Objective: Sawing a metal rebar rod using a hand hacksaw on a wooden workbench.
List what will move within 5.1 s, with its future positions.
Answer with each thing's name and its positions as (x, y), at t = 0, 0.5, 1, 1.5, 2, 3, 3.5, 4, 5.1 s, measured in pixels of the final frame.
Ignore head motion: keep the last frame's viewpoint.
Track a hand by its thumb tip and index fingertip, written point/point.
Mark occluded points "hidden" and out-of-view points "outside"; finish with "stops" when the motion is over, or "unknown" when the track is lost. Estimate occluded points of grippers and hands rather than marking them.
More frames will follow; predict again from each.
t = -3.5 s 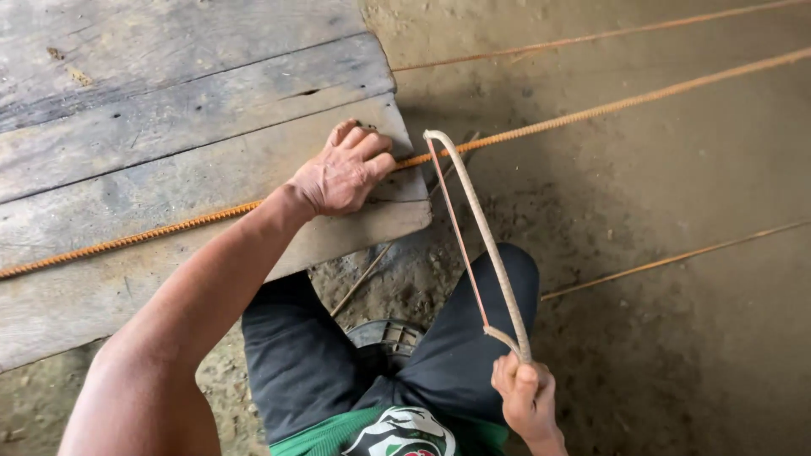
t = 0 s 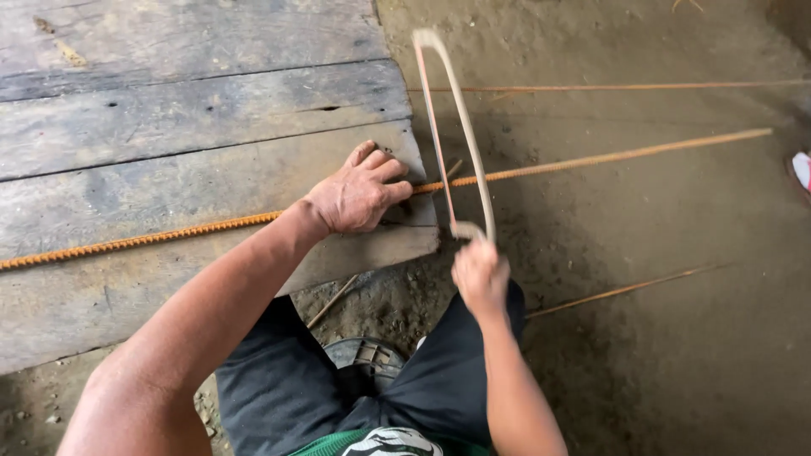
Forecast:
hacksaw with bent rebar frame: (461, 149) (505, 128) (457, 127) (472, 200) (212, 296) (728, 336) hidden hidden (585, 229)
round black plastic stool: (365, 365) (365, 365) (365, 365) (365, 365) (365, 372) (367, 387) (389, 410) (401, 368) (391, 374)
left hand: (398, 195)/(404, 191) (401, 196)/(403, 190) (408, 206)/(393, 180) (406, 265)/(384, 210) outside/(341, 384) (348, 375)/(349, 347) (396, 401)/(381, 394) (412, 376)/(403, 371) (391, 369)/(366, 387)
right hand: (490, 258)/(487, 283) (509, 235)/(485, 263) (493, 248)/(477, 270) (475, 336)/(467, 351) (384, 437)/(368, 430) (677, 348)/(622, 357) unknown

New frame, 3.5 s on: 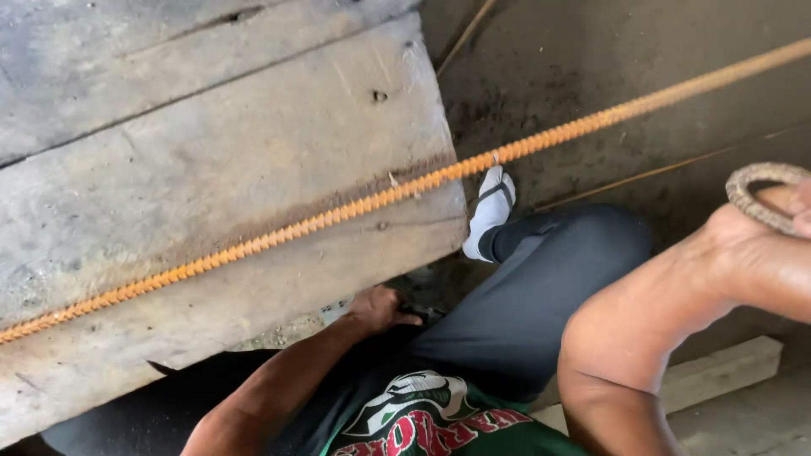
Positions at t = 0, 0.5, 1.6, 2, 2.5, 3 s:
hacksaw with bent rebar frame: hidden hidden (763, 255) outside outside (599, 215)
round black plastic stool: (412, 314) (423, 277) (412, 285) (402, 283) (406, 281) (409, 271)
left hand: (421, 322)/(404, 306) (437, 301)/(426, 287) (414, 296)/(388, 304) (440, 294)/(415, 286) (440, 282)/(424, 269) (453, 275)/(421, 267)

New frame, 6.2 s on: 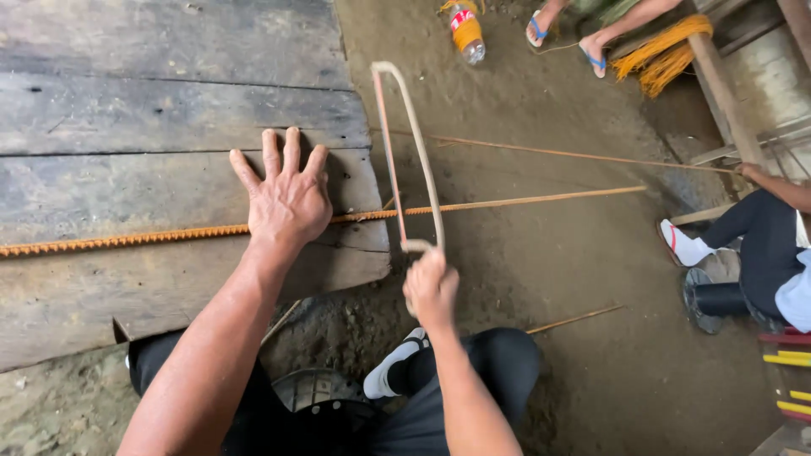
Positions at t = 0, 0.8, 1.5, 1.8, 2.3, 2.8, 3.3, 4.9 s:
hacksaw with bent rebar frame: (411, 165) (414, 176) (438, 279) (409, 279) (401, 284) (398, 297) (396, 307) (405, 160)
left hand: (313, 183)/(321, 155) (327, 181)/(327, 153) (333, 193)/(330, 166) (335, 206)/(340, 177) (349, 228)/(364, 201) (348, 229)/(348, 215) (352, 231)/(340, 214) (355, 230)/(341, 209)
right hand: (445, 276)/(427, 263) (434, 285)/(430, 270) (475, 375)/(439, 362) (440, 389)/(419, 379) (433, 389)/(430, 400) unknown

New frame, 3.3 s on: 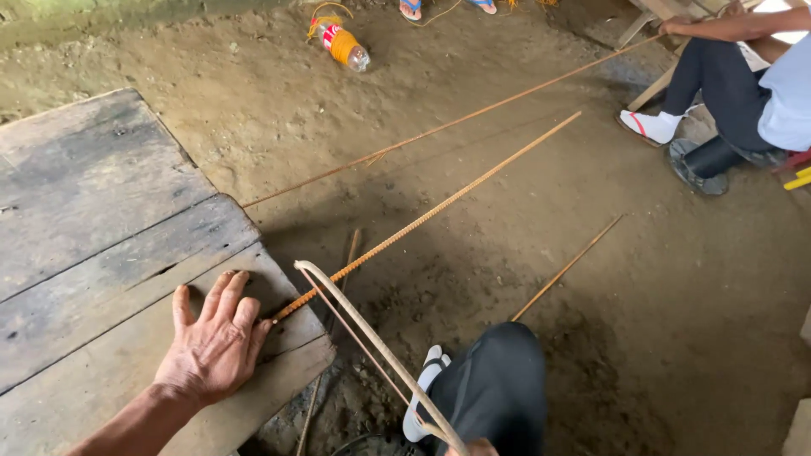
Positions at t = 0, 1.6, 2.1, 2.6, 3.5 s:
hacksaw with bent rebar frame: (376, 352) (279, 231) (332, 290) (322, 268) (307, 236)
right hand: (432, 417)/(418, 398) (343, 305)/(356, 338) (397, 386)/(391, 379) unknown

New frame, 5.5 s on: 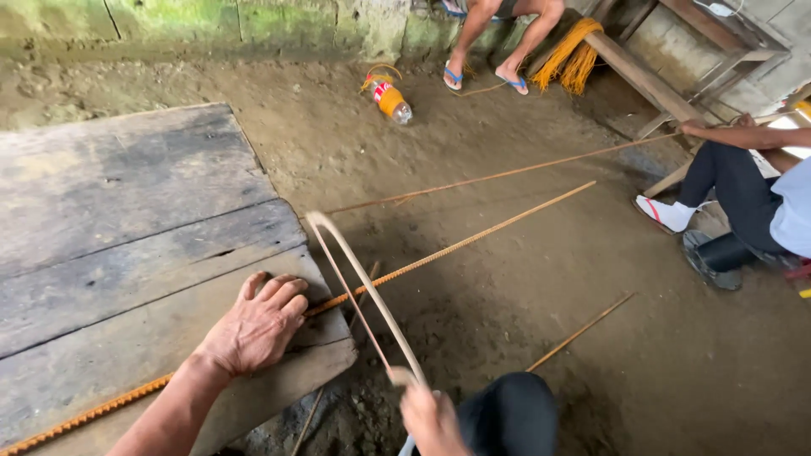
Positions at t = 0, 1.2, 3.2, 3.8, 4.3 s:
hacksaw with bent rebar frame: (367, 304) (406, 356) (404, 364) (366, 322) (335, 247)
right hand: (403, 359)/(406, 385) outside outside (417, 422)/(407, 413) (382, 335)/(377, 360)

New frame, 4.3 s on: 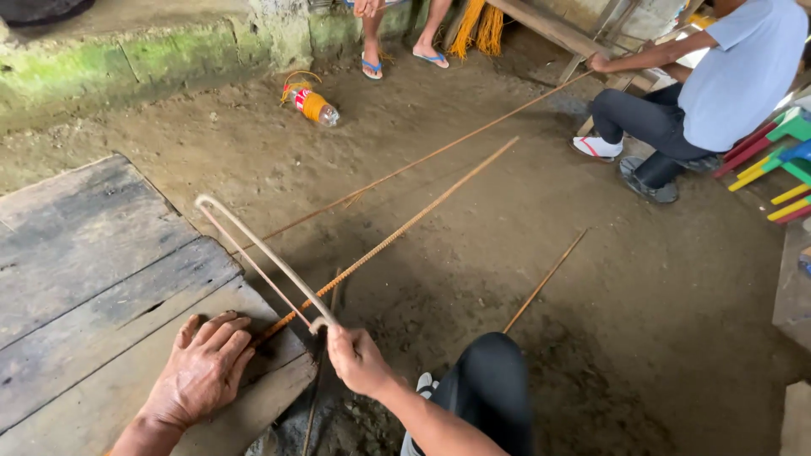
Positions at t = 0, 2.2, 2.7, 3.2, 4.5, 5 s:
hacksaw with bent rebar frame: (267, 265) (345, 318) (289, 252) (311, 272) (277, 268) (290, 247)
right hand: (337, 336)/(340, 361) (407, 406)/(421, 418) (366, 343)/(376, 355) (377, 356)/(389, 376) (339, 313)/(348, 355) (353, 288)/(358, 326)

